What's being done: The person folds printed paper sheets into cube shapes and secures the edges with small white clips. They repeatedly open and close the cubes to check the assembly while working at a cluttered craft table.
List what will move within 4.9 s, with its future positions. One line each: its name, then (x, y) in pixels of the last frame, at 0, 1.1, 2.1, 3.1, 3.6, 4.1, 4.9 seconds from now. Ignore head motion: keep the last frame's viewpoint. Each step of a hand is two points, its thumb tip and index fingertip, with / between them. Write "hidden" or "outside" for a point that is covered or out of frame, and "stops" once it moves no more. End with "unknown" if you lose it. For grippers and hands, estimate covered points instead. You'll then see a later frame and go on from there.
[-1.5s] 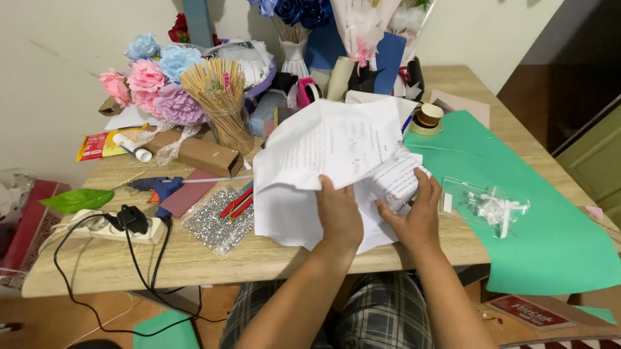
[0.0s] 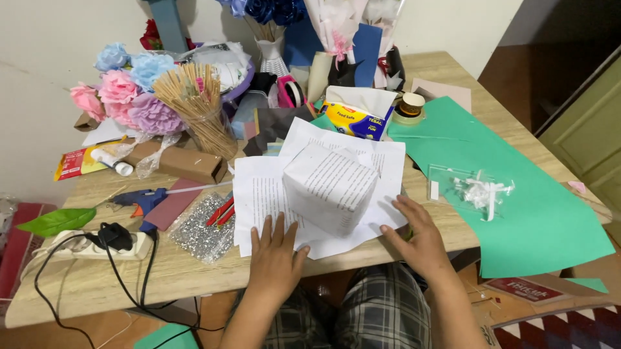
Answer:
printed paper cube: (330, 187) (330, 184) (335, 191) (330, 183) (328, 186) (311, 190) (319, 193)
left hand: (307, 248)/(297, 224) (365, 230)/(294, 181) (316, 228)/(291, 206) (325, 200)/(325, 191) (324, 206)/(331, 203) (286, 219)/(280, 207) (290, 235)/(278, 220)
right hand: (382, 231)/(391, 201) (361, 248)/(368, 223) (356, 224)/(382, 192) (341, 223)/(359, 201) (353, 221)/(367, 199) (346, 227)/(366, 194) (335, 229)/(349, 194)

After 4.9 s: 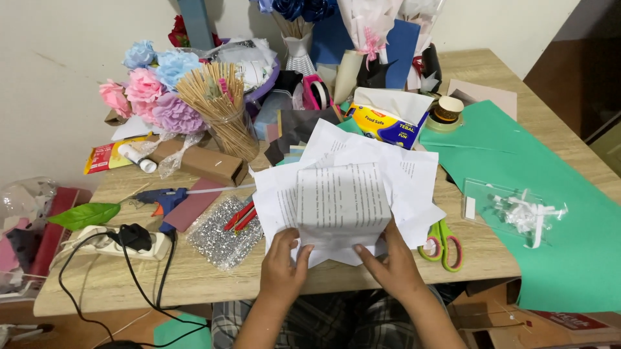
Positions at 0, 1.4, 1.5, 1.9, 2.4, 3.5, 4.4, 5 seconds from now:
printed paper cube: (342, 204) (341, 192) (342, 188) (338, 189) (340, 183) stops
left hand: (308, 249)/(297, 232) (314, 236)/(300, 208) (315, 232)/(302, 206) (322, 231)/(313, 211) (357, 221)/(359, 197) (356, 219)/(358, 196) (345, 213)/(347, 203) (345, 213)/(349, 204)
right hand: (358, 248)/(374, 210) (364, 231)/(383, 204) (369, 227)/(384, 202) (384, 233)/(396, 223) (371, 235)/(389, 221) (364, 239)/(378, 225) (372, 223)/(377, 217) (374, 214)/(372, 215)

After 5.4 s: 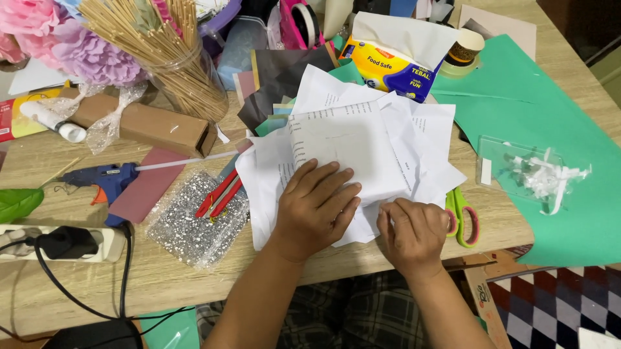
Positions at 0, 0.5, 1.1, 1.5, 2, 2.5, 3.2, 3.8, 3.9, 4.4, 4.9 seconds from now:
printed paper cube: (347, 155) (349, 156) (349, 156) (349, 156) (350, 157) (350, 156) (349, 156) (348, 163) (348, 164) (364, 150) (364, 145)
left hand: (357, 198)/(361, 186) (355, 194)/(356, 189) (357, 197)/(359, 191) (358, 197)/(359, 190) (358, 198)/(360, 191) (358, 198)/(360, 190) (356, 199)/(359, 191) (316, 184)/(321, 154) (318, 183)/(316, 148) (302, 195)/(283, 133) (338, 188)/(298, 137)
right hand: (386, 205)/(386, 206) (378, 242)/(386, 241) (550, 180)/(546, 186) (533, 180)/(558, 179) (546, 178)/(555, 178) (563, 173)/(580, 178) (565, 183)/(562, 186) (496, 189)/(519, 178) (441, 203)/(461, 187) (400, 190)/(426, 162) (402, 193)/(424, 163)

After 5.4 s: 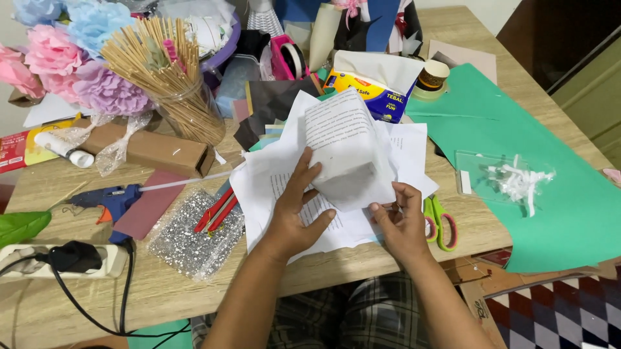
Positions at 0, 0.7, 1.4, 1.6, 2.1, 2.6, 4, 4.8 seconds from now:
printed paper cube: (347, 147) (344, 151) (327, 162) (330, 156) (344, 152) stops
left hand: (333, 211)/(320, 165) (343, 212)/(329, 190) (341, 215)/(298, 175) (345, 209)/(333, 179) (351, 207)/(344, 179) stops
right hand: (374, 207)/(394, 186) (383, 208)/(406, 187) (365, 221)/(397, 188) (362, 217)/(400, 183) (353, 230)/(377, 203) (354, 228)/(373, 200) (349, 232)/(365, 206) (365, 209)/(371, 200)

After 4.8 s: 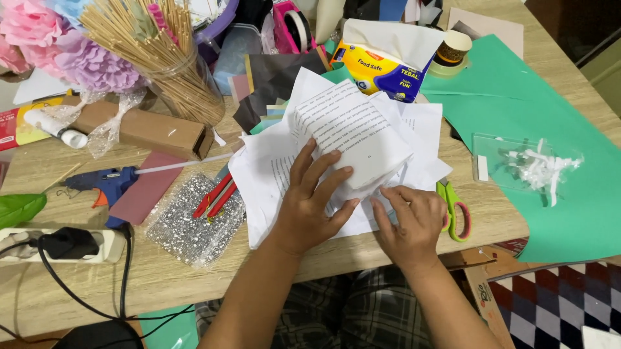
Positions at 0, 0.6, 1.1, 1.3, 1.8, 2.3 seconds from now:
right hand: (375, 199)/(382, 190) (372, 190)/(373, 190) (373, 193)/(374, 193) (374, 197)/(375, 198) (370, 209)/(371, 212) (376, 216)/(377, 218)

